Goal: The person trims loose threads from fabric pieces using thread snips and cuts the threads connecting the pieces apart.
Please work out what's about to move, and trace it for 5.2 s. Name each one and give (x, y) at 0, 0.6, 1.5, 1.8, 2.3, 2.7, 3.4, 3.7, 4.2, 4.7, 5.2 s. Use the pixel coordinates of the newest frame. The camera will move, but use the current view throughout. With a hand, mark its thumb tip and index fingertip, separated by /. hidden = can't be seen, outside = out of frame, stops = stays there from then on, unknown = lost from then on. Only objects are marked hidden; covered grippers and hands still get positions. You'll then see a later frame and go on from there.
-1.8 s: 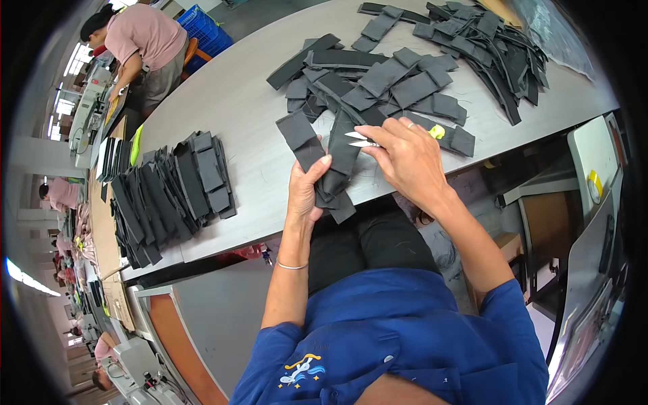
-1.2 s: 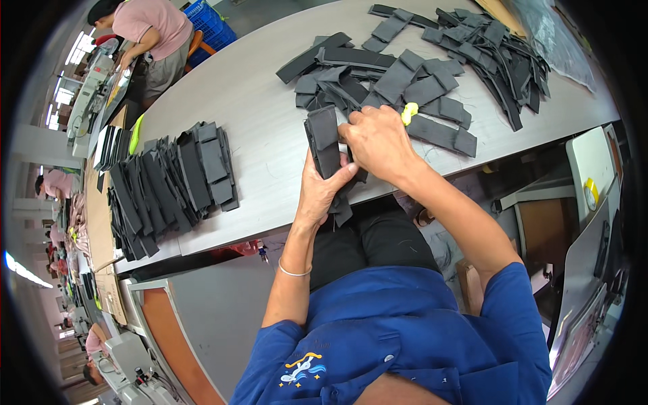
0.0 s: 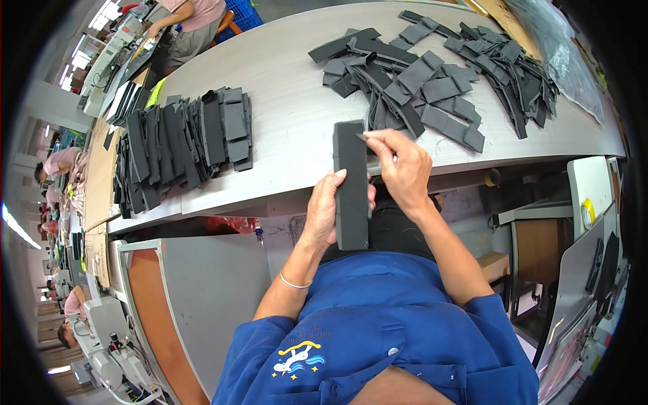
dark gray fabric strip: (351, 185) (326, 180) (325, 175) (328, 172) (336, 182) (347, 199) (319, 157) (315, 150) (323, 146) (328, 147) (353, 174)
thread snips with yellow-green cord: (373, 142) (360, 199) (349, 204) (343, 201) (369, 157) (403, 129) (372, 146) (359, 178) (356, 155) (360, 177) (388, 141)
left hand: (337, 167)/(362, 173) (307, 160)/(332, 166) (308, 161)/(330, 165) (311, 160)/(331, 160) (320, 163)/(337, 165) (338, 181)/(360, 181) (333, 172)/(338, 150) (316, 163)/(327, 148) (321, 163)/(331, 151) (332, 163)/(338, 152) (348, 209)/(348, 181)
right hand: (371, 141)/(371, 136) (358, 202)/(357, 190) (349, 206)/(346, 200) (345, 203)/(341, 194) (358, 173)/(363, 133) (382, 136)/(377, 131) (352, 161)/(349, 146) (339, 187)/(340, 169) (357, 156)/(349, 145) (350, 200)/(341, 160) (369, 148)/(366, 152)

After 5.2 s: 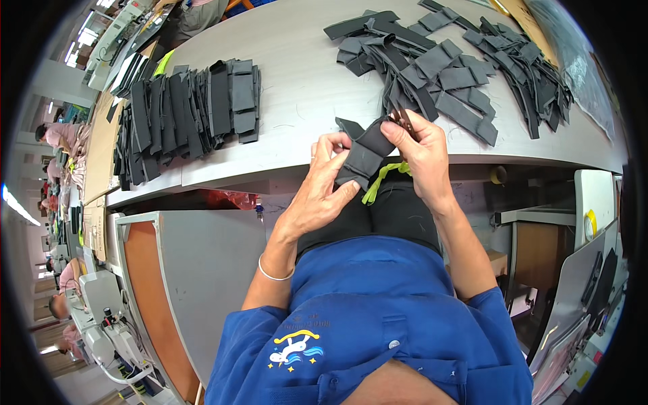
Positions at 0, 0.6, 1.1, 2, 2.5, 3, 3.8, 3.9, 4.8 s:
dark gray fabric strip: (364, 152) (354, 164) (353, 166) (356, 168) (365, 160) (369, 161) (348, 138) stops
thread snips with yellow-green cord: (403, 122) (404, 130) (380, 160) (395, 137) (410, 127) (404, 133) (381, 154) stops
left hand: (356, 189)/(358, 159) (348, 171)/(350, 147) (349, 169)/(353, 147) (353, 176)/(355, 161) (350, 184)/(354, 167) (347, 186)/(351, 165) (333, 171)/(331, 163) (334, 171)/(332, 164) (338, 178)/(338, 172)
right hand: (383, 126)/(380, 130) (390, 136)/(391, 121) (385, 166)/(379, 151) (393, 141)/(389, 128) (407, 134)/(404, 120) (405, 134)/(403, 126) (369, 165)/(372, 153) (369, 163)/(371, 151) (377, 160)/(379, 151)

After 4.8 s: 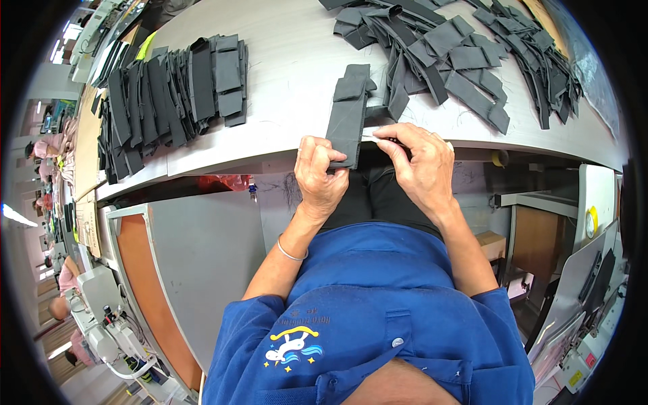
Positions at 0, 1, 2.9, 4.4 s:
dark gray fabric strip: (347, 117) (348, 123) (341, 125) (336, 127)
thread snips with yellow-green cord: (384, 137) (382, 149) (379, 150) (380, 178)
left hand: (336, 162)/(336, 157) (344, 163)/(343, 165) (340, 162)/(337, 165) (326, 158)/(314, 147)
right hand: (380, 144)/(383, 135) (380, 154)/(378, 143) (375, 154)/(372, 142) (355, 193)/(359, 186)

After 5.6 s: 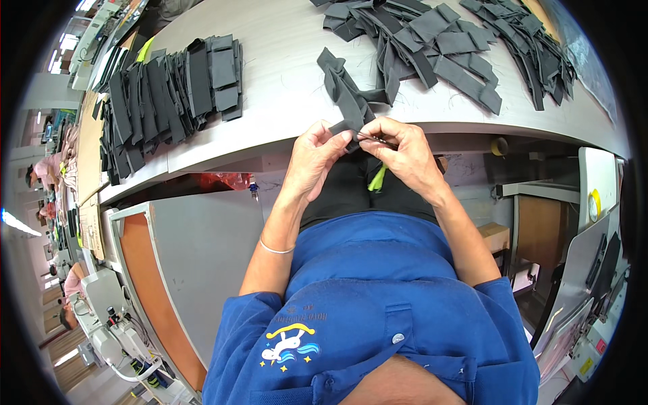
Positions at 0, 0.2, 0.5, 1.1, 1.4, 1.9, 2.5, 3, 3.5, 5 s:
dark gray fabric strip: (346, 101) (338, 105) (319, 100) (312, 106) (312, 107) (312, 106) (334, 107) (329, 109) (306, 104) (308, 101)
thread snips with yellow-green cord: (376, 139) (384, 138) (417, 115) (382, 137) (386, 136) (368, 152) (398, 129) (367, 161) (393, 179) (372, 189)
left hand: (341, 132)/(340, 132) (345, 130)/(329, 131) (340, 122)/(322, 133) (333, 120)/(317, 136) (332, 122)/(316, 137) (336, 122)/(319, 139) (332, 123)/(317, 125) (343, 127)/(337, 118) (325, 120)/(313, 101) (334, 123)/(327, 105)
right hand: (364, 146)/(360, 137) (369, 147)/(364, 139) (395, 122)/(391, 115) (376, 145)/(376, 132) (378, 142)/(380, 132) (369, 157)/(367, 146) (385, 138)/(385, 119) (367, 161)/(357, 146) (382, 186)/(382, 170) (367, 189)/(358, 192)

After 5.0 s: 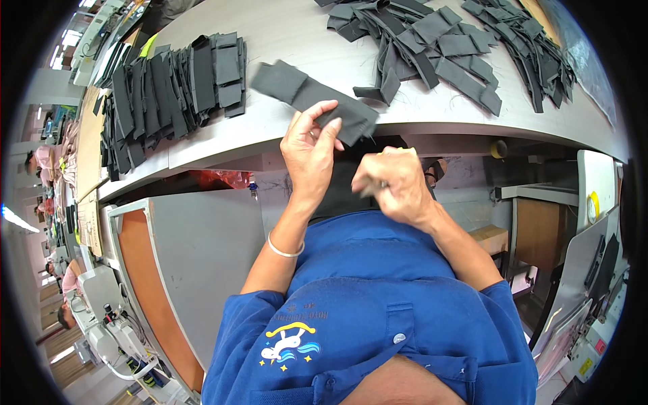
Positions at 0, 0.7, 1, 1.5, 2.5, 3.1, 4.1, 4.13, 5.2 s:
dark gray fabric strip: (313, 98) (330, 98) (335, 105) (343, 114) (347, 161) (350, 165) (354, 168) (354, 168) (349, 160)
thread snips with yellow-green cord: (375, 186) (391, 130) (399, 123) (401, 129) (405, 100) (396, 109) (372, 123) (372, 123) (381, 128)
left hand: (338, 120)/(332, 103) (341, 138)/(342, 137) (342, 131)/(338, 122) (344, 121)/(337, 125) (340, 122)/(365, 114) (348, 130)/(369, 118) (355, 131)/(369, 121) (354, 131)/(369, 123) (330, 113)/(364, 114)
right hand: (369, 187)/(361, 189) (371, 134)/(372, 120) (376, 131)/(373, 125) (378, 135)/(377, 126) (394, 112)/(391, 81) (392, 117)/(386, 105) (376, 122)/(368, 109) (377, 123)/(368, 110) (363, 148)/(359, 124)

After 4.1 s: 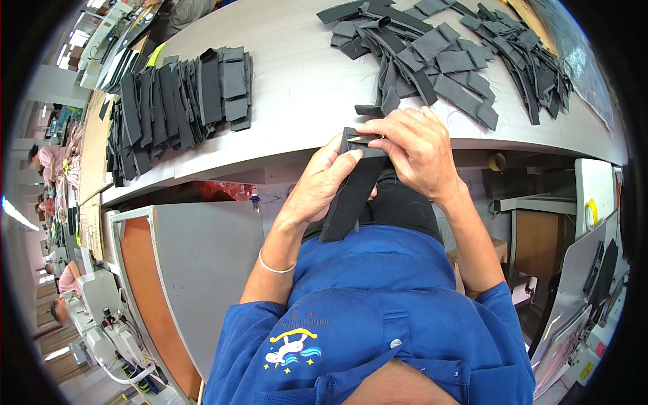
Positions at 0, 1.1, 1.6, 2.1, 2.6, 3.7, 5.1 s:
dark gray fabric strip: (353, 183) (348, 175) (355, 159) (361, 143) (367, 171) (353, 146) (326, 132)
thread snips with yellow-green cord: (371, 141) (379, 146) (454, 195) (412, 140) (412, 137) (397, 146) (382, 167)
left hand: (354, 148)/(368, 140) (331, 130)/(363, 131) (334, 173)/(348, 144) (329, 144)/(329, 108) (350, 193)/(353, 180) (344, 157)/(335, 120) (325, 123)/(322, 115)
right hand: (375, 140)/(367, 128) (362, 165)/(358, 142) (409, 169)/(408, 167) (400, 139)/(394, 138) (398, 137)/(389, 139) (387, 146)/(378, 130) (380, 165)/(375, 150)

